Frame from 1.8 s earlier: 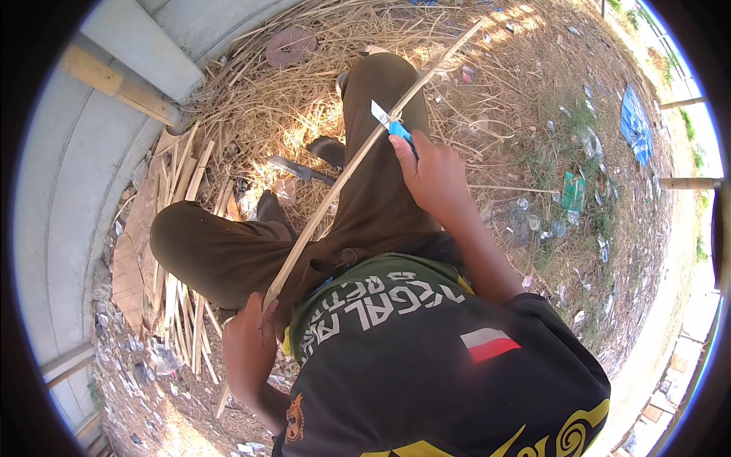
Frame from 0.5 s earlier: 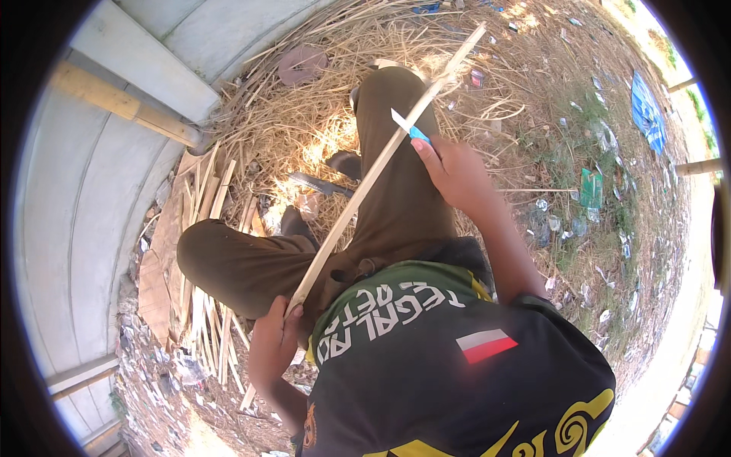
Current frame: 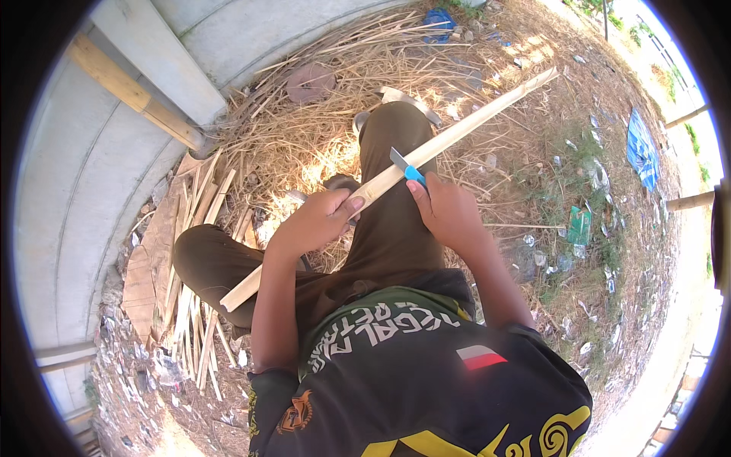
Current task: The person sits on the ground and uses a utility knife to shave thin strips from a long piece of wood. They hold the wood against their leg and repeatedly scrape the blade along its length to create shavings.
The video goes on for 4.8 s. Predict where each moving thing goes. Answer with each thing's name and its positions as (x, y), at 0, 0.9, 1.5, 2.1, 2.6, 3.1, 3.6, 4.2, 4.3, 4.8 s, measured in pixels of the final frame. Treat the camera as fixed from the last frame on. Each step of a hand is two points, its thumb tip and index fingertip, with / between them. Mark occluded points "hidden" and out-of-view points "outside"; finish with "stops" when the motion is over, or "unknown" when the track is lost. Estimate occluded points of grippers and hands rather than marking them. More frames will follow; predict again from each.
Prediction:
long pale wooden strip: (396, 173) (392, 180) (388, 183) (385, 188) (380, 189) (379, 190) (372, 203) (384, 192) (382, 196) (368, 209)
blue utility knife: (411, 173) (415, 177) (413, 176) (414, 180) (405, 178) (399, 184) (402, 184) (404, 182) (408, 180) (397, 183)
left hand: (361, 201)/(349, 222) (370, 197)/(356, 220) (370, 197)/(357, 220) (369, 201)/(352, 222) (358, 208)/(343, 228) (347, 219)/(335, 239) (337, 245)/(325, 268) (359, 222)/(346, 240) (352, 230)/(339, 250) (337, 254)/(327, 274)
right hand: (411, 186)/(431, 197) (414, 191)/(432, 203) (414, 189)/(433, 205) (413, 190)/(433, 207) (404, 193)/(425, 207) (398, 196)/(421, 207) (404, 195)/(424, 206) (405, 194)/(425, 207) (406, 193)/(426, 205) (398, 197)/(422, 207)

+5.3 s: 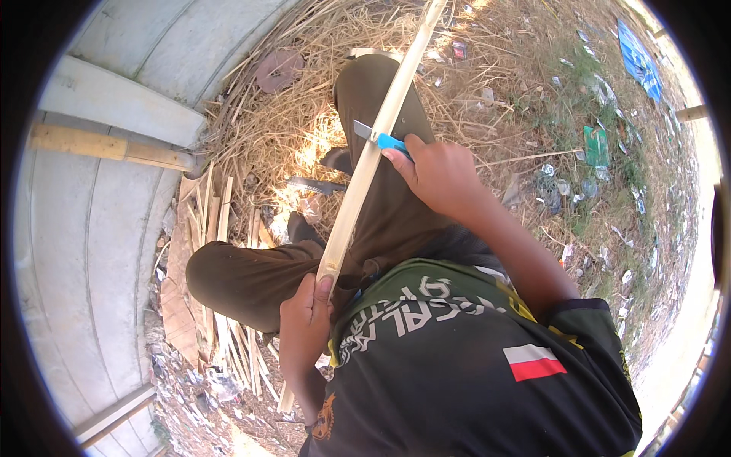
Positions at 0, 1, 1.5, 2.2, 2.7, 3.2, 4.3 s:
long pale wooden strip: (352, 203) (343, 228) (357, 199) (373, 147) (375, 138) (363, 158) (336, 229)
blue utility knife: (385, 142) (388, 135) (428, 83) (394, 134) (392, 137) (390, 133) (390, 119)
left hand: (324, 277)/(324, 301) (278, 388)/(282, 398) (320, 299)/(314, 302) (360, 186)/(352, 190) (368, 169)/(359, 175) (353, 195)/(346, 202) (308, 346)/(307, 355)
right hand: (388, 156)/(417, 159) (392, 149)/(417, 155) (426, 93)/(429, 124) (394, 148)/(424, 153) (390, 149)/(421, 156) (388, 147)/(419, 155) (389, 132)/(416, 146)

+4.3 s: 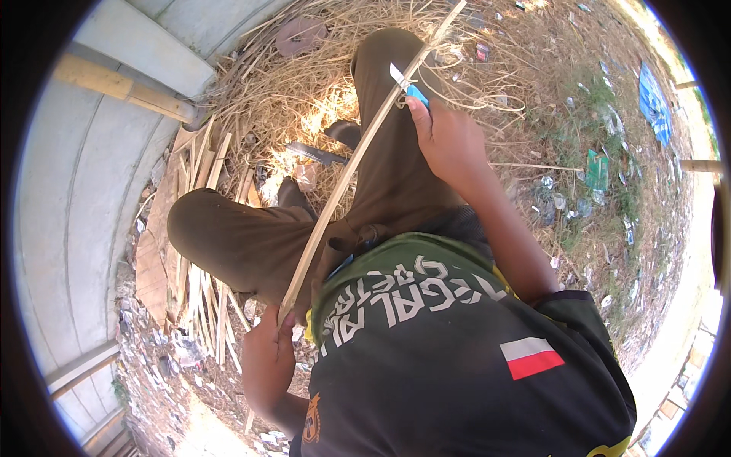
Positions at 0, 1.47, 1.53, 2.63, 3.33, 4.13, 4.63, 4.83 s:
long pale wooden strip: (337, 191) (397, 101) (398, 100) (389, 115) (383, 119) (383, 118) (379, 135) (378, 139)
blue utility knife: (412, 91) (413, 102) (413, 103) (415, 119) (409, 120) (402, 125) stops
left hand: (288, 311)/(284, 321) (365, 137)/(371, 152) (370, 135)/(375, 150) (372, 141)/(377, 158) (371, 138)/(375, 157) (363, 152)/(368, 171) (356, 183)/(361, 203) (354, 186)/(360, 207)
right hand: (410, 103)/(432, 124) (413, 111)/(437, 128) (413, 113)/(437, 129) (418, 126)/(447, 141) (407, 132)/(439, 145) (398, 139)/(433, 146) stops

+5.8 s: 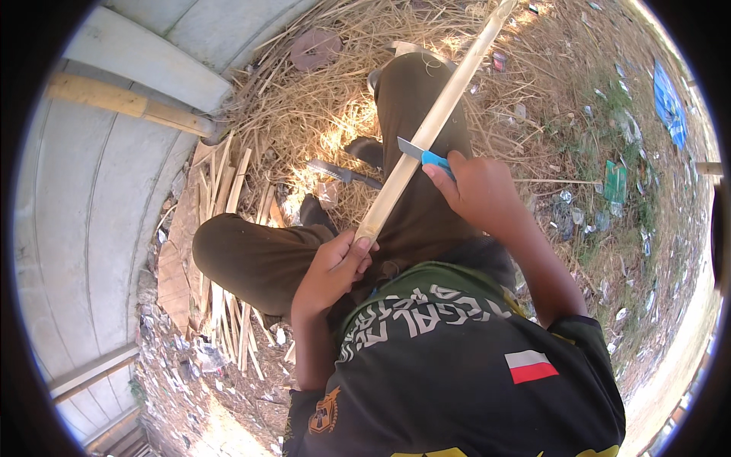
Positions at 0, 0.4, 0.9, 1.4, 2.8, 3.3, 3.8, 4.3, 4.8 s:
long pale wooden strip: (395, 186) (404, 175) (395, 188) (388, 197) (384, 212) (399, 183) (423, 143) (424, 140) (416, 148)
blue utility knife: (429, 158) (431, 153) (429, 152) (426, 153) (442, 134) (444, 145) (439, 160) stops
left hand: (367, 238)/(374, 249) (379, 224)/(385, 239) (366, 245)/(373, 259) (358, 259)/(363, 273) (323, 314)/(325, 312) (354, 258)/(348, 252) (401, 180)/(388, 180) (403, 171)/(393, 175) (394, 188)/(382, 187)
right hand: (429, 171)/(459, 179) (431, 166)/(460, 176) (426, 166)/(457, 177) (422, 169)/(453, 178) (446, 141)/(464, 174) (442, 157)/(465, 177) (435, 174)/(464, 183) (432, 173)/(462, 184) (432, 166)/(461, 181)

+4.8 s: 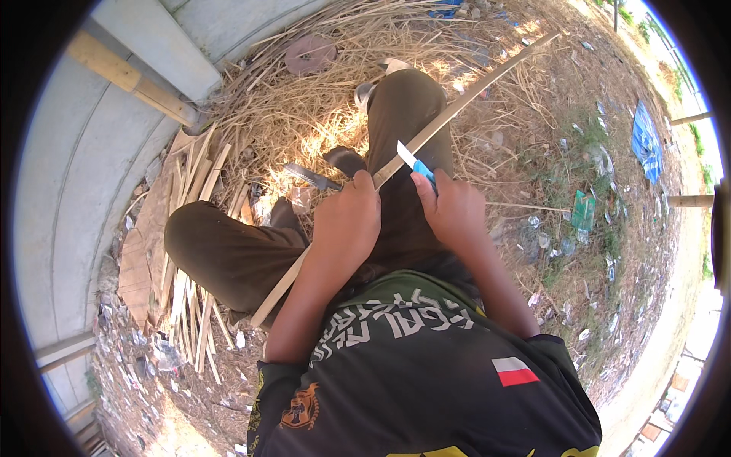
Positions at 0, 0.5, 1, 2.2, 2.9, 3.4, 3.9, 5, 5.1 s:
long pale wooden strip: (400, 159) (394, 165) (384, 177) (335, 225) (371, 189) (420, 146) stops
blue utility knife: (419, 168) (419, 167) (419, 165) (418, 156) (443, 144) (452, 129) (461, 121) (465, 131) (471, 123)
left hand: (374, 195)/(363, 193) (369, 201)/(358, 200) (349, 228)/(338, 223) (266, 338)/(265, 332) (332, 249)/(323, 250) (402, 175)/(386, 182) (400, 173)/(389, 179) (398, 180)/(386, 187) (398, 179)/(386, 186)
right hand: (413, 178)/(438, 196) (411, 178)/(437, 194) (413, 176)/(437, 194) (414, 169)/(434, 186) (434, 157)/(447, 167) (452, 129)/(463, 141) (471, 109)/(475, 129) (473, 129)/(477, 140) (478, 126)/(483, 135)

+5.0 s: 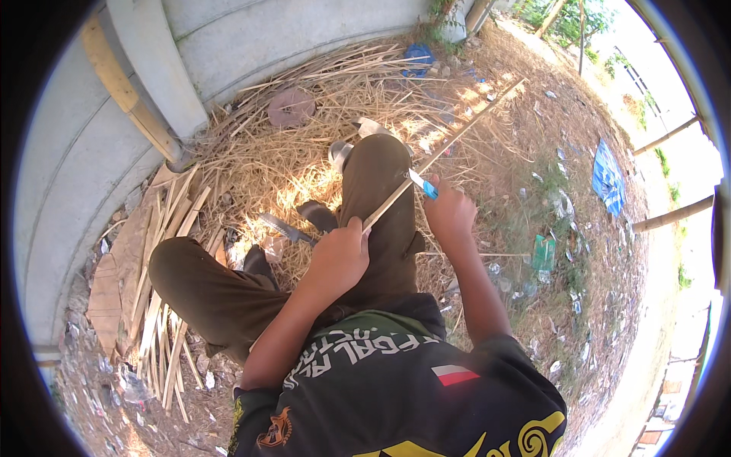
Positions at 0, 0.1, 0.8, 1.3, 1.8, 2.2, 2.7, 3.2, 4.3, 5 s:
blue utility knife: (427, 187) (433, 180) (441, 164) (479, 132) (455, 155) (423, 190) (451, 165) (428, 189) (428, 179) (431, 177)
right hand: (434, 186)/(438, 195) (439, 183)/(443, 190) (452, 160)/(452, 173) (481, 142)/(483, 145) (450, 161)/(454, 167) (425, 194)/(428, 194) (451, 176)/(453, 179) (429, 196)/(431, 195) (430, 185)/(435, 187) (433, 180)/(436, 181)

